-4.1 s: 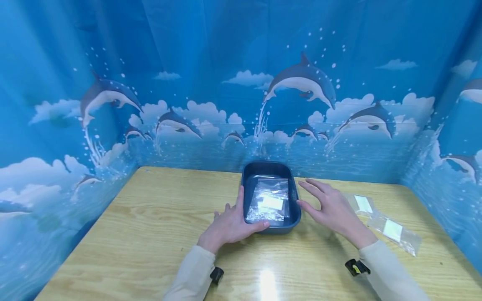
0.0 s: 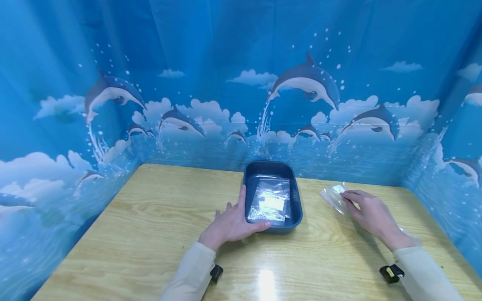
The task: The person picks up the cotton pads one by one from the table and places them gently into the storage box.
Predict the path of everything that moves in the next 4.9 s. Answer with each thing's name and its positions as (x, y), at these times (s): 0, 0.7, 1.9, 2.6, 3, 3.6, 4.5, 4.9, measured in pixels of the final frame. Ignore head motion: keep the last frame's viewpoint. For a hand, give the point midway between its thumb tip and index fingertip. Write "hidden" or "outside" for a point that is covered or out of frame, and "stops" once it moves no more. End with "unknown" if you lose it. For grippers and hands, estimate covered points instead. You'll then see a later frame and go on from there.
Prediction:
cotton pad in clear plastic bag: (337, 196) (319, 191) (284, 185) (269, 188) stops
right hand: (342, 199) (325, 193) (289, 186) (275, 190) (272, 193) (282, 195) (315, 202) (328, 207)

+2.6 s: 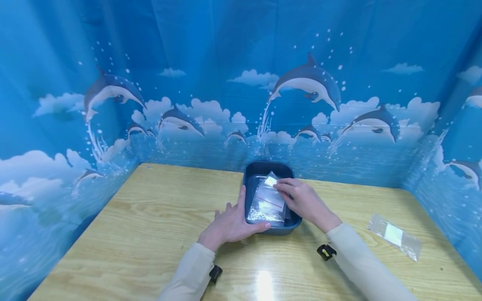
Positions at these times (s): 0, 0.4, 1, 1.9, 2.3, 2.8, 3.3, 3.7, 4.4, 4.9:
right hand: (275, 191) (272, 194) (282, 195) (315, 203) (328, 208) (351, 215) (379, 219) (392, 226) (391, 238) (391, 238)

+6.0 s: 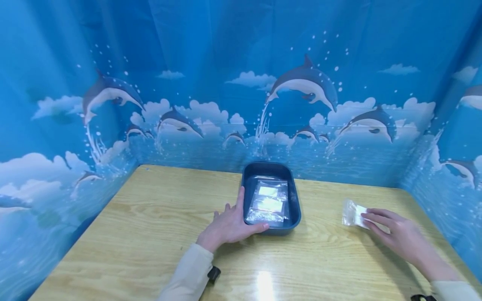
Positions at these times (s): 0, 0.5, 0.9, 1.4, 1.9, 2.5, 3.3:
cotton pad in clear plastic bag: (358, 215) (338, 204) (319, 195) (299, 189) (284, 181) (269, 178) hidden
right hand: (361, 220) (343, 209) (325, 201) (307, 195) (291, 187) (274, 182) unknown

